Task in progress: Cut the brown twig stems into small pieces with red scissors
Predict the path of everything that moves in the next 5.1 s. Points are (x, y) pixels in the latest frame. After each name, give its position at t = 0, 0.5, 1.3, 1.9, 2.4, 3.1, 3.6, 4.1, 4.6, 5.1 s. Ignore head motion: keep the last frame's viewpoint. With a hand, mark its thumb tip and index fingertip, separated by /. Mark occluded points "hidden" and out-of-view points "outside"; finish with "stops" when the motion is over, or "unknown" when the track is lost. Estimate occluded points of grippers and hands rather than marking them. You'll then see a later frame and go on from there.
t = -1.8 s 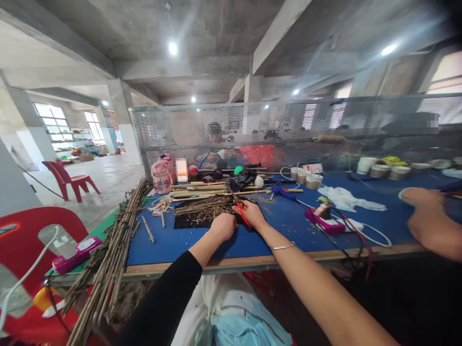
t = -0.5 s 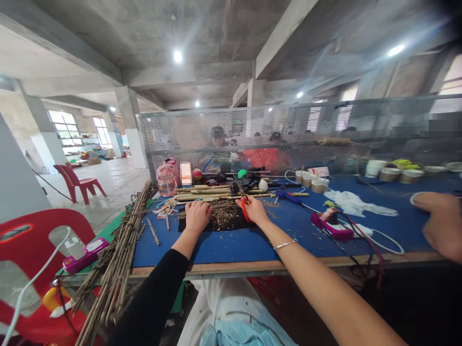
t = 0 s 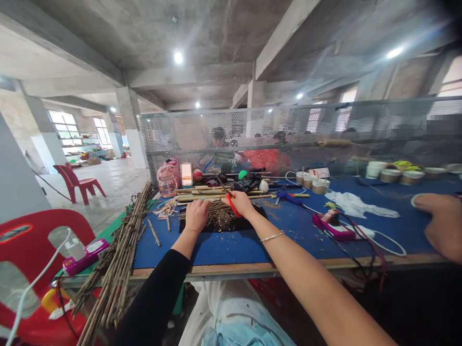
red-handled scissors: (230, 199) (228, 201) (231, 199) (238, 207) (241, 202) (236, 206) (242, 204) (236, 206) (237, 206) (229, 211)
left hand: (208, 206)/(209, 204) (208, 197)/(211, 198) (208, 202)/(210, 200) (211, 204)/(209, 203) (213, 206)/(216, 207) (218, 206)/(217, 200) (225, 210)/(224, 212) (208, 205)/(212, 204) stops
right hand: (223, 200)/(226, 202) (220, 198)/(220, 203) (223, 200)/(226, 202) (228, 206)/(231, 210) (236, 201)/(238, 205) (228, 206)/(230, 210) (232, 202)/(237, 208) (232, 206)/(235, 209) (231, 206)/(239, 213) (225, 213)/(232, 213)

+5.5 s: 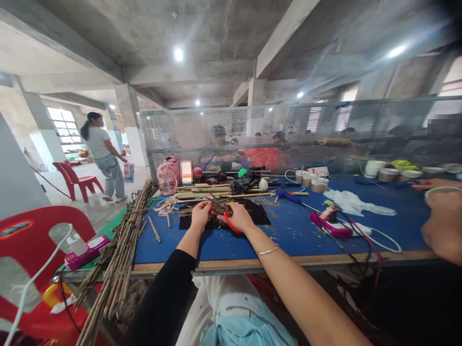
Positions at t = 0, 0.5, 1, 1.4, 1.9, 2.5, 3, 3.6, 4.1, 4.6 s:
right hand: (220, 217)/(227, 211) (221, 214)/(229, 214) (219, 214)/(228, 216) (218, 217)/(226, 215) (218, 217)/(226, 215) (220, 215)/(228, 216) (219, 217)/(226, 212) (218, 218)/(226, 216) (220, 217)/(229, 218) (231, 219)/(235, 214)

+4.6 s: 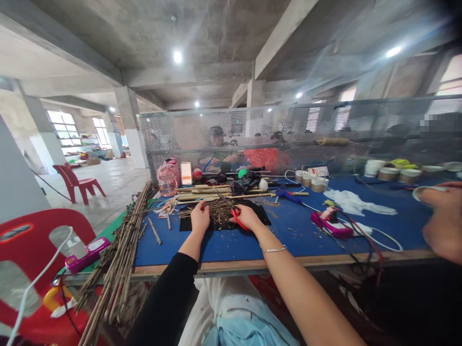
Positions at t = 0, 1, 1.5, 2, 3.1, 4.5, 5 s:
red-handled scissors: (234, 212) (238, 204) (241, 201) (233, 205) (225, 211) stops
left hand: (207, 206)/(206, 202) (212, 208)/(213, 206) (217, 206)/(220, 207) (216, 200)/(215, 205) (217, 206)/(217, 204) (221, 209)/(220, 204) (221, 209)/(220, 203)
right hand: (231, 220)/(236, 215) (237, 211)/(238, 209) (231, 210)/(236, 206) (226, 206)/(228, 213) (220, 213)/(225, 209) (217, 217)/(226, 210) (218, 216)/(227, 213)

